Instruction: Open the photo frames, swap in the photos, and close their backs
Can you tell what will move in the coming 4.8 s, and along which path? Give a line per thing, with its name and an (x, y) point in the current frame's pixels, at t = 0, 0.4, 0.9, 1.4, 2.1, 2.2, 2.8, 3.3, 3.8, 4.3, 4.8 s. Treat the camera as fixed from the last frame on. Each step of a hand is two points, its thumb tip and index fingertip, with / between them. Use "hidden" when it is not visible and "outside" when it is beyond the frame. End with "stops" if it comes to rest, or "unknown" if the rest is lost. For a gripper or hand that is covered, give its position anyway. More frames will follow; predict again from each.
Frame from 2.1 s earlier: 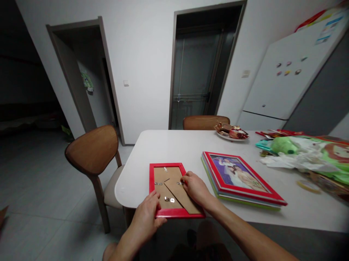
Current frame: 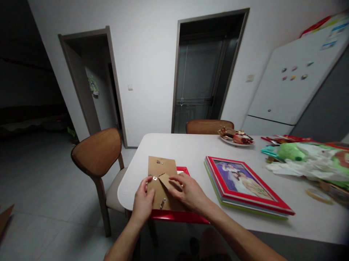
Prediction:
red photo frame: (176, 197) (175, 192) (179, 189) (180, 195) stops
brown backing board with stand: (165, 186) (136, 189) (130, 188) (130, 188) (130, 188) (130, 188) (130, 188) (130, 188) (130, 188) (130, 188) (136, 186)
photo of couple in red dress and dark suit: hidden (175, 190) (178, 185) (149, 187) (154, 190) (151, 189) (173, 187) (179, 191) (177, 190) (175, 193) (178, 192)
left hand: (152, 189)/(150, 178) (125, 190)/(124, 183) (183, 208)/(178, 185) (139, 194)/(136, 183) (155, 214)/(156, 194) (156, 212)/(158, 191) (163, 190)/(163, 181) (167, 213)/(168, 197) (167, 211)/(171, 203) (151, 213)/(155, 196) (125, 207)/(127, 193)
right hand: (173, 186)/(172, 178) (194, 191)/(191, 180) (193, 184)/(194, 169) (195, 190)/(194, 178) (166, 190)/(167, 176) (162, 187)/(164, 171) (184, 184)/(183, 171) (190, 181)/(184, 172) (185, 181)/(187, 167) (179, 187)/(177, 177) (142, 207)/(139, 188)

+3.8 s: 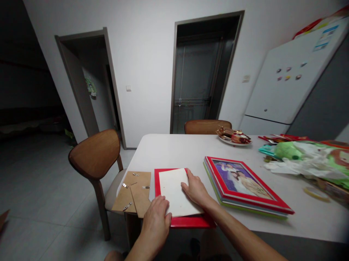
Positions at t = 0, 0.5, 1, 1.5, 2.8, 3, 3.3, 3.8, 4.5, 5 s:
brown backing board with stand: (134, 191) (134, 191) (134, 190) (174, 193) (177, 194) (176, 194) (176, 195) (174, 192) (176, 191) (175, 200)
left hand: (167, 214)/(170, 205) (151, 215)/(155, 198) (124, 210)/(126, 196) (169, 217)/(168, 199) (177, 230)/(175, 217) (176, 229)/(175, 215) (175, 230)/(174, 213) (172, 226)/(172, 212) (172, 230)/(173, 212) (170, 237)/(170, 208)
right hand: (184, 182)/(187, 168) (178, 189)/(176, 178) (142, 210)/(138, 190) (193, 210)/(184, 198) (190, 187)/(185, 188) (190, 189)/(186, 190) (190, 194)/(185, 193) (178, 220)/(174, 220) (165, 187)/(163, 189) (171, 175)/(173, 176)

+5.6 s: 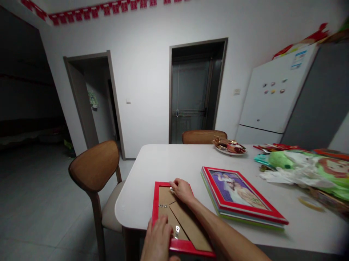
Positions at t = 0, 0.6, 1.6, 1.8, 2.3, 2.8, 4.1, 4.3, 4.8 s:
red photo frame: (179, 215) (183, 192) (226, 185) (196, 173) (174, 164) (175, 163) (173, 170) (175, 181) (186, 230)
brown backing board with stand: (176, 213) hidden hidden hidden hidden hidden hidden hidden (184, 227)
photo of couple in red dress and dark suit: hidden (185, 187) (225, 183) (196, 171) (174, 163) (174, 159) (174, 169) (175, 180) hidden
stack of frames topped by a red frame with purple wedding photo: (239, 193) (239, 193) (228, 198) (197, 185) (175, 174) (170, 166) stops
left hand: (178, 260)/(176, 230) (188, 196)/(181, 189) (212, 203)/(208, 189) (183, 189)/(180, 177) (161, 172)/(160, 171) (179, 163)/(163, 143) (167, 180)/(169, 185) (169, 187)/(169, 184) outside/(213, 242)
right hand: (173, 182)/(173, 186) (192, 195)/(187, 188) (247, 194)/(238, 190) (212, 181)/(206, 177) (187, 166)/(185, 164) (179, 164)/(181, 143) (177, 187)/(175, 182) (176, 196)/(174, 183) (203, 203)/(190, 203)

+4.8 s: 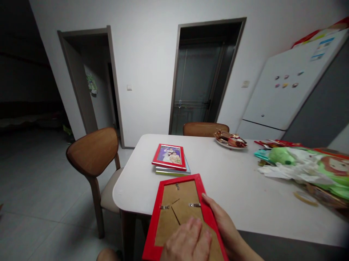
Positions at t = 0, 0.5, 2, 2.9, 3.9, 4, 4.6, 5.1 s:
red photo frame: (181, 216) (181, 202) (176, 196) (178, 197) (179, 198) (179, 198) (180, 197) (180, 194)
brown backing board with stand: (180, 213) (179, 198) (178, 189) (173, 193) (166, 188) (161, 189) (138, 191) (131, 188)
photo of couple in red dress and dark suit: hidden hidden hidden hidden hidden (182, 177) (179, 195) (172, 183)
left hand: (203, 248)/(208, 229) (205, 228)/(206, 214) (169, 228)/(169, 216) (168, 231)/(168, 218) (160, 196)/(155, 184) (151, 190)/(146, 181) (137, 193)/(136, 182) (175, 202)/(180, 182)
right hand: (201, 192)/(187, 192) (196, 194)/(192, 184) (163, 187)/(162, 190) (182, 208)/(173, 201) (173, 192)/(169, 181) (171, 189)/(168, 179) (195, 189)/(194, 177) (189, 182)/(191, 168)

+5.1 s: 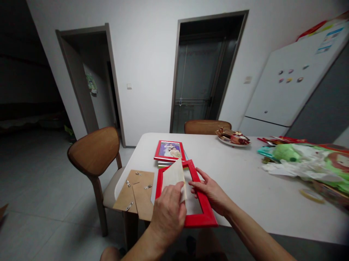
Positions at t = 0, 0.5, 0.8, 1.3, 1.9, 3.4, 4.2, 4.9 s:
brown backing board with stand: (137, 191) (137, 191) (137, 191) (137, 191) (137, 191) (138, 191) (164, 191) (181, 192)
photo of couple in red dress and dark suit: (174, 183) (155, 193) (156, 194) (155, 190) (181, 191) (184, 194) (184, 194) hidden
left hand: (179, 202)/(183, 182) (141, 203)/(139, 192) (141, 208)/(141, 198) (153, 215)/(161, 193) (167, 195)/(162, 182) (123, 213)/(124, 193) (162, 213)/(161, 197) (185, 224)/(183, 208)
right hand: (192, 182)/(194, 167) (201, 188)/(199, 180) (200, 188)/(198, 181) (166, 186)/(167, 170) (191, 184)/(187, 174) (157, 198)/(155, 189) (186, 208)/(176, 190) (198, 209)/(189, 198)

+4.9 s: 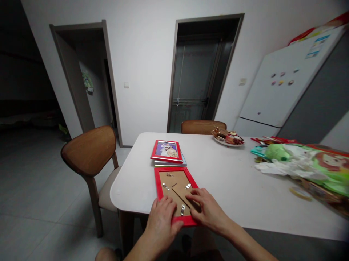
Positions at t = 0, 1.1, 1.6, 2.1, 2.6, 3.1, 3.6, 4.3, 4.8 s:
red photo frame: (177, 194) (174, 192) (174, 194) (174, 194) (173, 195) (175, 198) (174, 197) (204, 193) (233, 190)
brown backing board with stand: (177, 191) (173, 190) (173, 191) (172, 191) (173, 191) (172, 197) (172, 196) hidden hidden
photo of couple in red dress and dark suit: hidden hidden hidden hidden hidden hidden hidden (203, 191) (231, 188)
left hand: (181, 223)/(179, 207) (171, 226)/(170, 213) (171, 227)/(169, 215) (169, 227)/(168, 215) (169, 229)/(168, 212) (168, 234)/(169, 219) (174, 233)/(181, 215) (187, 207)/(178, 189) (217, 209)/(215, 200)
right hand: (194, 208)/(186, 198) (180, 215)/(173, 212) (178, 228)/(170, 212) (172, 197)/(165, 191) (164, 189)/(158, 188) (169, 172)/(171, 175) (193, 174)/(190, 172) (217, 190)/(221, 182) (246, 187)/(240, 181)

